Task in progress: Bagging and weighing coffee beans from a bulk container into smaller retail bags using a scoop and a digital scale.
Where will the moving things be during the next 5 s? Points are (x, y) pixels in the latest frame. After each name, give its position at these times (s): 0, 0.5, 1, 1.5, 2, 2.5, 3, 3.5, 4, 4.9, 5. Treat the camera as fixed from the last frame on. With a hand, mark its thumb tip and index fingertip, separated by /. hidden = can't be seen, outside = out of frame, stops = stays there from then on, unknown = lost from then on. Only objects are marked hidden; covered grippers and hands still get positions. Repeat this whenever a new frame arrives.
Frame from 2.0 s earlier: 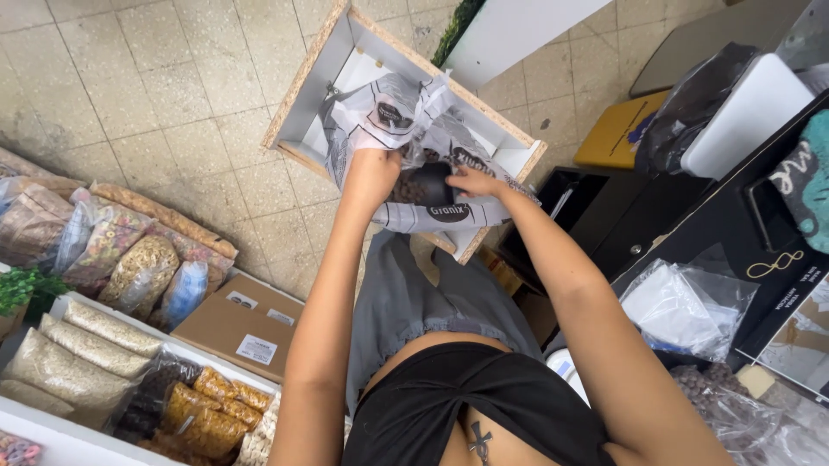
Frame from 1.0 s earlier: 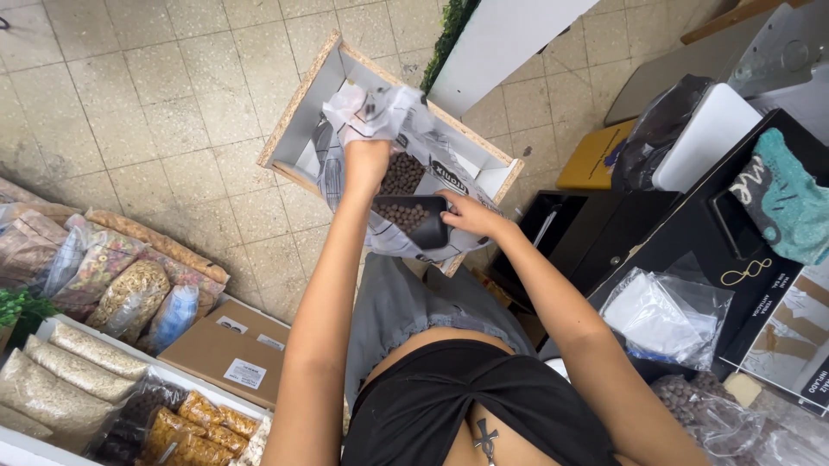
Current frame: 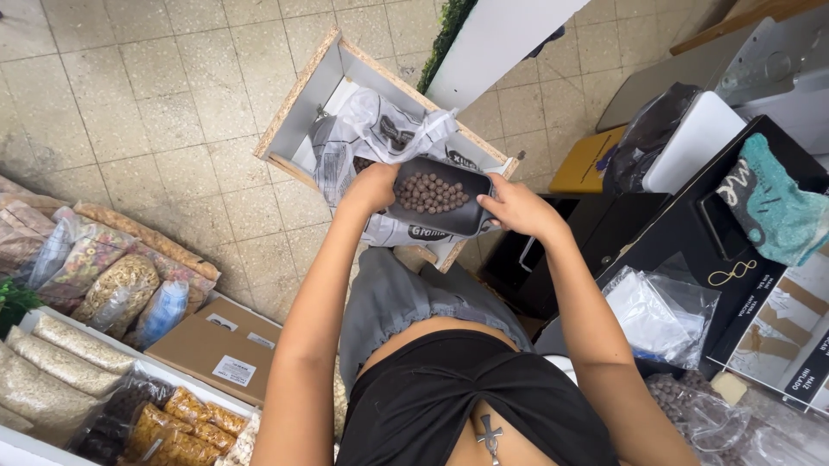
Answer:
black plastic scoop: (443, 197) (442, 196) (445, 188) (414, 156) (420, 163) (437, 172) (455, 199) (456, 203) (470, 198) (419, 161) (419, 161)
small clear bag of brown beans: (370, 172) (373, 175) (388, 186) (382, 184) (384, 190) (396, 188) (386, 177) (384, 177) (403, 183) (501, 225) (528, 257)
left hand: (387, 187)/(397, 173) (390, 195)/(405, 171) (373, 191)/(379, 187) (375, 214)/(379, 219) (382, 216)/(383, 222) (388, 215)/(390, 217) (399, 199)/(403, 174) (394, 203)/(412, 170) (391, 195)/(412, 175) (504, 231)/(533, 242) (537, 259)/(558, 278)
right hand: (482, 200)/(481, 188) (473, 206)/(486, 180) (467, 196)/(479, 172) (423, 166)/(430, 173) (421, 170)/(425, 192) (454, 163)/(455, 174) (502, 205)/(494, 188) (498, 206)/(502, 186) (499, 207)/(513, 189) (464, 248)/(513, 194) (485, 258)/(536, 218)

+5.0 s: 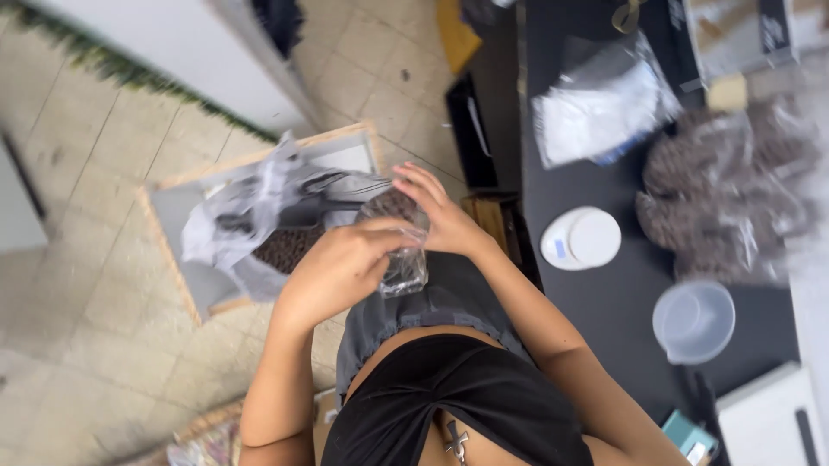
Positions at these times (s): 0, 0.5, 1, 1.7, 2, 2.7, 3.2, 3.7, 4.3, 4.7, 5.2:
small clear bag of brown beans: (398, 236) (602, 285) (673, 270) (623, 244) stops
left hand: (382, 252)/(419, 242) (638, 269)/(647, 285) (732, 256)/(755, 266) (587, 235)/(620, 216) (585, 235)/(612, 217) (552, 197)/(567, 169) (534, 199)/(546, 171) (483, 222)/(490, 200) (376, 270)/(377, 252) (239, 271)/(228, 252) (194, 262)/(162, 231)
right hand: (393, 248)/(392, 181) (541, 255)/(570, 218) (624, 252)/(653, 241) (584, 249)/(629, 233) (581, 253)/(633, 236) (596, 286)/(657, 276) (603, 288)/(662, 279) (587, 302)/(593, 316) (486, 282)/(483, 280) (345, 216)/(336, 209) (317, 229)/(329, 219)

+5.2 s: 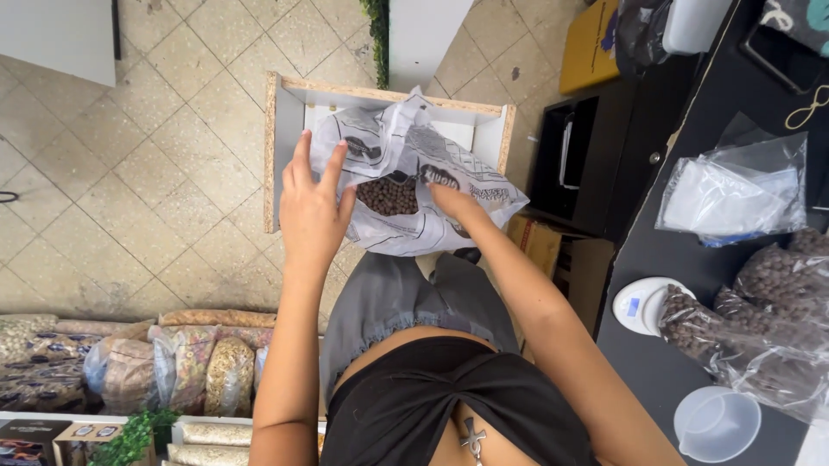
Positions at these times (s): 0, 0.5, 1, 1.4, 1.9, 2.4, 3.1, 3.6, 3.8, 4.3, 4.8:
black plastic scoop: (412, 179) (399, 191) (440, 189) (451, 197) (464, 197) (470, 196) (470, 199) (480, 201) (507, 213) (653, 358) (704, 412)
left hand: (347, 186)/(342, 145) (353, 187)/(348, 148) (365, 188)/(379, 161) (364, 186)/(384, 165) (366, 187)/(387, 166) (371, 185)/(393, 161) (370, 185)/(393, 159) (391, 179)/(410, 153) (431, 169)/(454, 149) (607, 239)/(640, 231) (743, 371)/(802, 380)
right hand: (430, 197)/(437, 191) (431, 209)/(443, 203) (491, 221)/(490, 203) (504, 238)/(505, 222) (516, 244)/(519, 227) (522, 245)/(526, 229) (524, 250)/(527, 234) (533, 256)/(538, 240) (559, 283)/(567, 268) (674, 453)/(703, 456) outside

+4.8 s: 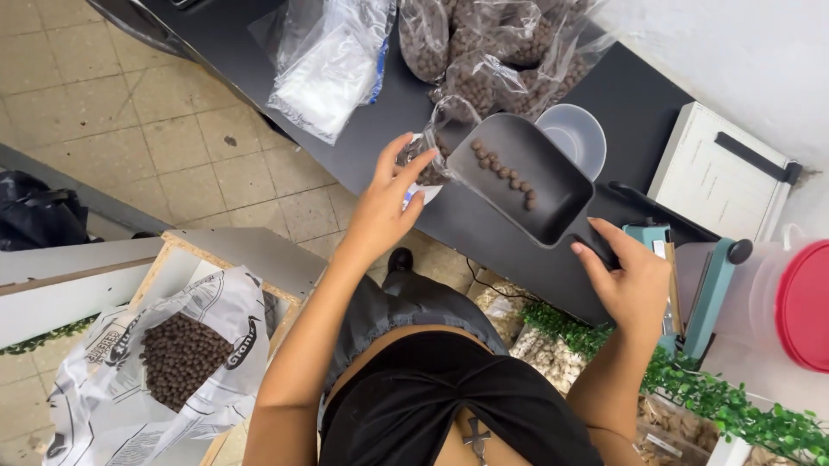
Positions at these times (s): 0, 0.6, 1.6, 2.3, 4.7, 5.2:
black plastic scoop: (523, 179) (510, 185) (561, 189) (500, 199) (509, 179) (509, 179)
small clear bag of brown beans: (437, 145) (446, 153) (454, 153) (454, 146) stops
left hand: (418, 193)/(433, 153) (431, 137)/(441, 127) (431, 149)/(456, 129) (336, 294)/(332, 300) (335, 270)/(348, 270) (356, 331)/(361, 326)
right hand: (575, 245)/(592, 224) (558, 247)/(572, 228) (596, 260)/(616, 247) (511, 247)/(517, 241) (583, 236)/(574, 229) (462, 193)/(461, 155)

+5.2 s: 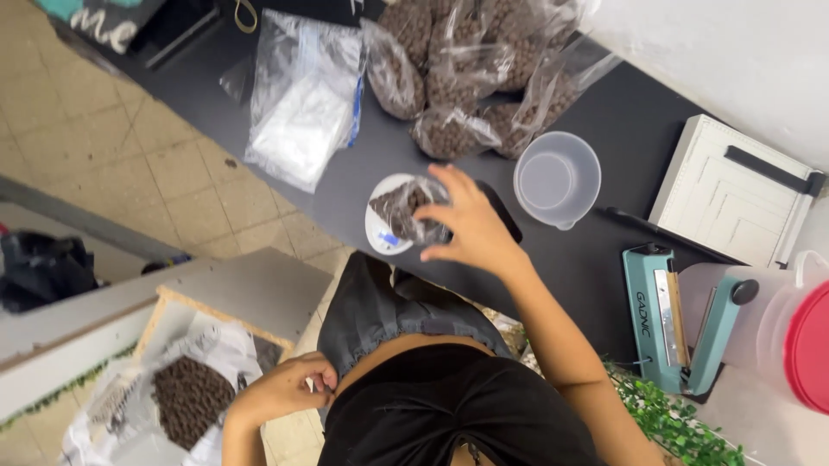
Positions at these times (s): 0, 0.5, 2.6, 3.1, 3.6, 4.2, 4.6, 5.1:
black plastic scoop: (500, 214) (500, 214) (474, 239) (476, 241) (478, 241) (476, 238) (482, 242) (482, 242)
small clear bag of brown beans: (412, 210) (484, 192) hidden hidden hidden hidden hidden hidden
small empty clear plastic bag: hidden hidden hidden hidden hidden (280, 155) (375, 225) (379, 318)
left hand: (325, 398)/(329, 393) (270, 383)/(279, 384) (303, 438)/(306, 442) (287, 177)/(270, 157) (282, 148)/(277, 137) (287, 166)/(289, 163) (364, 269)/(366, 265) (359, 356)/(353, 345)
right hand: (423, 258)/(420, 220) (530, 191)/(529, 196) (579, 221)/(602, 219) (543, 233)/(548, 223) (539, 248)/(547, 235) (531, 236)/(532, 227) (442, 213)/(425, 199) (410, 284)/(406, 280)

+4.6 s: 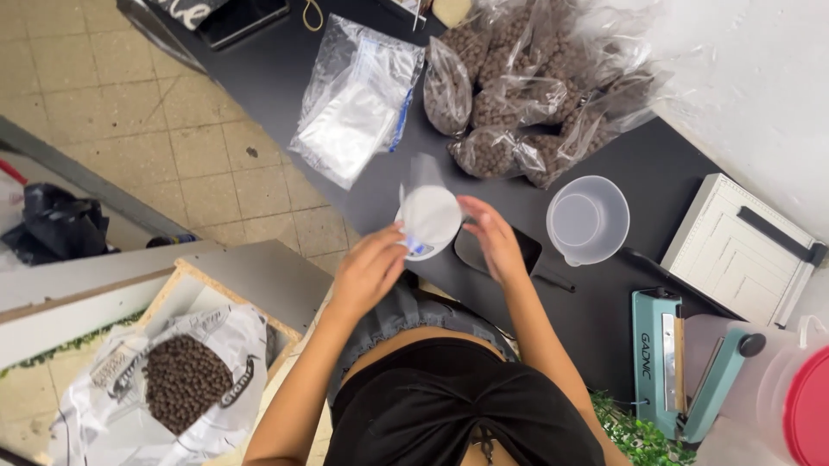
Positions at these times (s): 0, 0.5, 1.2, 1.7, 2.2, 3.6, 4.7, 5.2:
small empty clear plastic bag: (421, 214) (408, 306) (326, 372) (208, 440) outside (296, 405) (295, 423) (300, 439)
left hand: (404, 254)/(407, 250) (386, 339)/(382, 327) (311, 377)/(290, 354) (189, 464)/(191, 462) outside (240, 377)/(259, 387) (263, 426)/(272, 431) (262, 425)/(271, 434)
right hand: (481, 214)/(464, 200) (440, 278)/(436, 274) (340, 366)/(346, 362) (226, 413)/(239, 410) (214, 449)/(219, 446) (285, 414)/(300, 400) (320, 405)/(301, 383) (331, 454)/(291, 445)

